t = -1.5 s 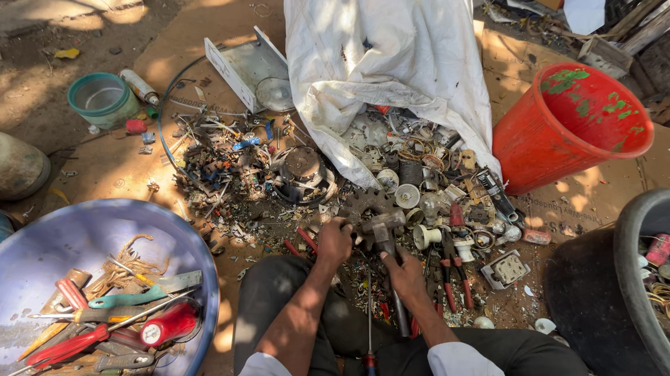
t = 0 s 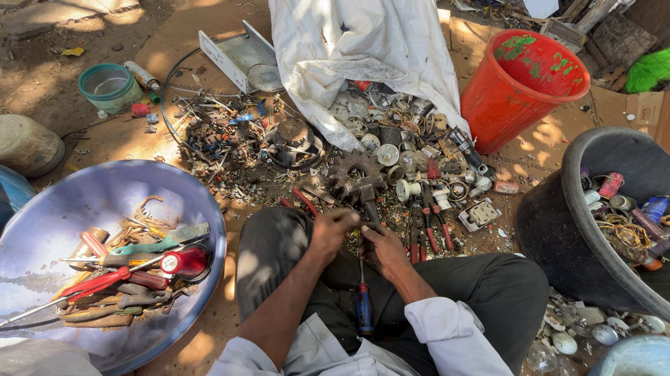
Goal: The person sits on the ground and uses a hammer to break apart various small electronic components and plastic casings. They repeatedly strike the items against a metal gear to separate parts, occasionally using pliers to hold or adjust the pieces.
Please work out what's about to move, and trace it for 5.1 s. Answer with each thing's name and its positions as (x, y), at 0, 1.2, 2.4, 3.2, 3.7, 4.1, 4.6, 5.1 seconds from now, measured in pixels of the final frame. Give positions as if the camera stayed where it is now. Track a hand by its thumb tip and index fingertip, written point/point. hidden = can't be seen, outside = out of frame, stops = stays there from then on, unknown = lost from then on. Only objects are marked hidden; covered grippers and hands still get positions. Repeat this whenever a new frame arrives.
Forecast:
red-handled pliers: (301, 203) (320, 198) (357, 239) (357, 238) (352, 239) (356, 236) (351, 238) (359, 238)
small dark electronic component: (355, 223) (325, 203) (342, 202) (339, 202) (340, 204) (343, 203) (340, 202) (328, 193)
left hand: (356, 217)/(356, 215) (323, 198)/(326, 193) (338, 199)/(341, 200) (337, 199)/(339, 201) (335, 198)/(346, 202) (342, 201)/(345, 201) (325, 191)/(331, 194) (313, 189)/(327, 188)
right hand: (365, 229)/(361, 229) (348, 206)/(352, 197) (347, 260)/(347, 244) (343, 243)/(355, 256) (342, 240)/(343, 254) (345, 239)/(350, 253) (343, 245)/(350, 257) (353, 243)/(350, 252)

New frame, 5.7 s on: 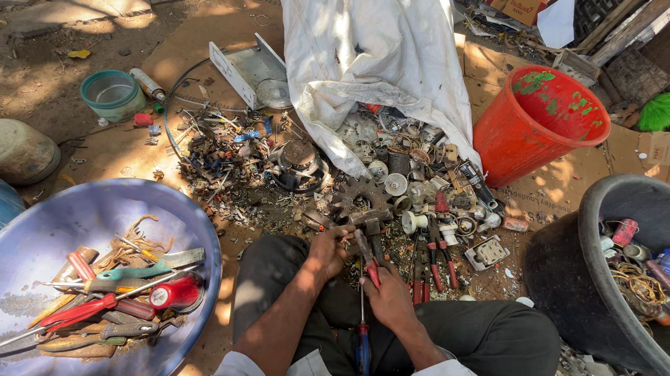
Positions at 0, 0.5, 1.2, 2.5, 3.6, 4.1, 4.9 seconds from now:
red-handled pliers: (370, 266) (364, 276) (357, 279) (369, 272) (365, 274) (359, 267) (380, 276)
left hand: (344, 227)/(352, 226) (344, 230)/(347, 219) (343, 227)/(343, 221) (350, 230)/(354, 234) (338, 231)/(342, 231) (323, 220)/(350, 228) (350, 239)/(359, 221)
right hand: (363, 279)/(372, 270) (357, 291)/(370, 295) (350, 293)/(360, 299) (361, 280)/(369, 291) (355, 277)/(363, 285) (352, 283)/(362, 278) (374, 275)/(371, 282)

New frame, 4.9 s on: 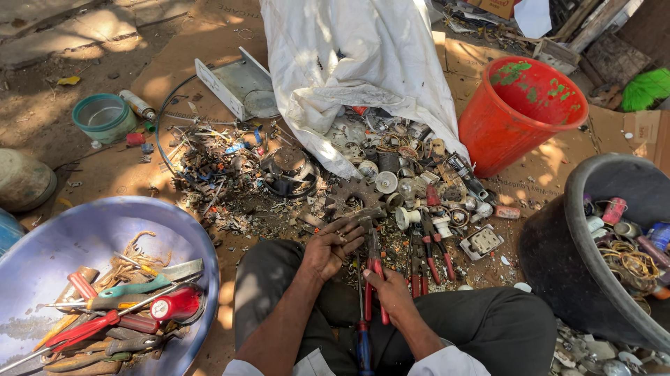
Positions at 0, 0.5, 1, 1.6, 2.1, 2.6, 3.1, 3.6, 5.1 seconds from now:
metal hammer: (370, 232) (370, 232) (370, 232) (370, 232) (370, 232) (370, 232) (366, 239) (386, 230) (368, 216)
red-handled pliers: (374, 272) (364, 277) (350, 279) (355, 271) (358, 264) stops
small dark electronic component: (342, 238) (336, 245) (332, 248) (376, 264) (329, 234) (340, 219) (331, 213) (334, 214) (335, 217)
left hand: (340, 237)/(348, 220) (335, 230)/(343, 221) (335, 241)/(343, 221) (368, 273)/(386, 260) (321, 227)/(325, 219) (338, 211)/(338, 210) (330, 209)/(334, 209) (331, 215)/(334, 212) (334, 217)/(334, 212)
right hand: (367, 271)/(365, 278) (357, 288)/(368, 289) (351, 295)/(359, 280) (386, 253)/(371, 250) (415, 250)/(400, 245) (558, 326)/(581, 323) (358, 255)/(367, 254) (376, 245)/(380, 245) (365, 233)/(376, 223)

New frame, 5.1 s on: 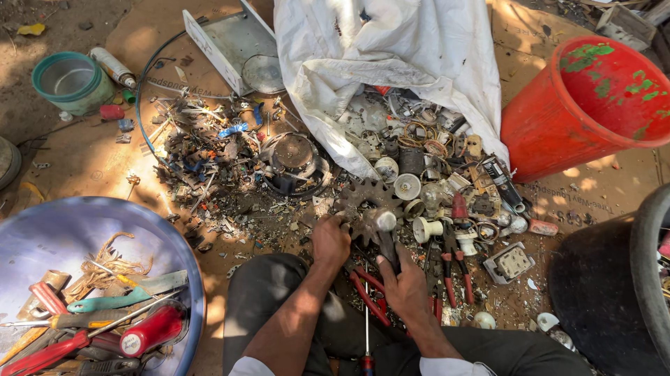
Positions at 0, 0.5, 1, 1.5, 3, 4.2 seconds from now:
metal hammer: (386, 240) (384, 230) (387, 239) (386, 244) (368, 235) (370, 237)

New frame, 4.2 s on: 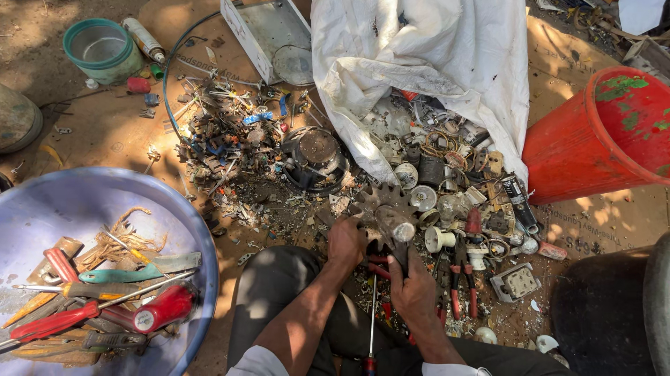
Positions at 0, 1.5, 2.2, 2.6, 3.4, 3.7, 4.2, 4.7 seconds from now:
metal hammer: (400, 242) (394, 242) (403, 255) (414, 273) stops
red-handled pliers: (375, 266) (375, 266) (375, 266) (374, 287) (389, 319) (371, 330) (377, 339) (382, 324)
small dark electronic component: (361, 227) (361, 231) (363, 234) (363, 242) (365, 247) (361, 239) stops
left hand: (358, 234)/(360, 225) (355, 234)/(361, 221) (365, 238)/(365, 234) (357, 240)/(365, 234) (357, 230)/(362, 230) (358, 229)/(363, 230) (356, 234)/(362, 236) (359, 231)/(364, 239)
right hand: (389, 258)/(405, 241) (389, 258)/(401, 241) (395, 255)/(394, 262) (382, 281)/(384, 266) (391, 316)/(400, 278) (371, 329)/(381, 289) (368, 329)/(377, 305) (372, 317)/(381, 302)

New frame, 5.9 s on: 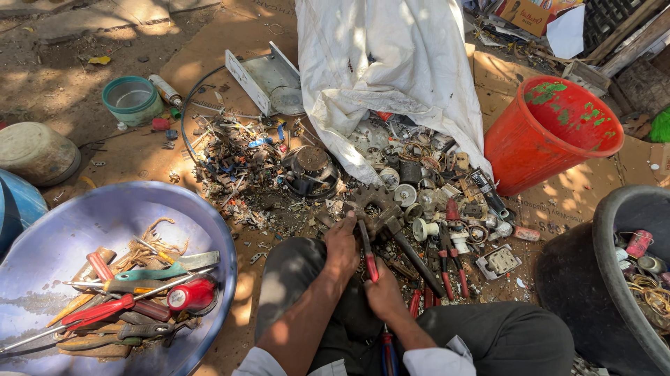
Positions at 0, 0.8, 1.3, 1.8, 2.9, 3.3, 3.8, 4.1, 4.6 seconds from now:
metal hammer: (402, 241) (402, 241) (402, 241) (402, 241) (386, 232) (374, 220) (377, 220) (406, 215) (397, 218)
red-handled pliers: (370, 258) (376, 258) (384, 255) (363, 273) (366, 242) stops
small dark electronic component: (354, 217) (339, 213) (354, 226) (358, 224) (352, 222) (351, 221) (350, 224) (353, 222) (355, 223)
left hand: (351, 213)/(362, 218) (323, 204)/(336, 205) (354, 224)/(361, 211) (357, 213)/(356, 217) (351, 224)/(349, 219) stops
right hand: (369, 283)/(367, 260) (377, 284)/(376, 268) (374, 271)/(378, 268) (366, 292)/(370, 270) (381, 237)/(379, 245) (376, 240)/(386, 225) (379, 242)/(388, 233) (394, 231)/(402, 219) (386, 233)/(395, 219)

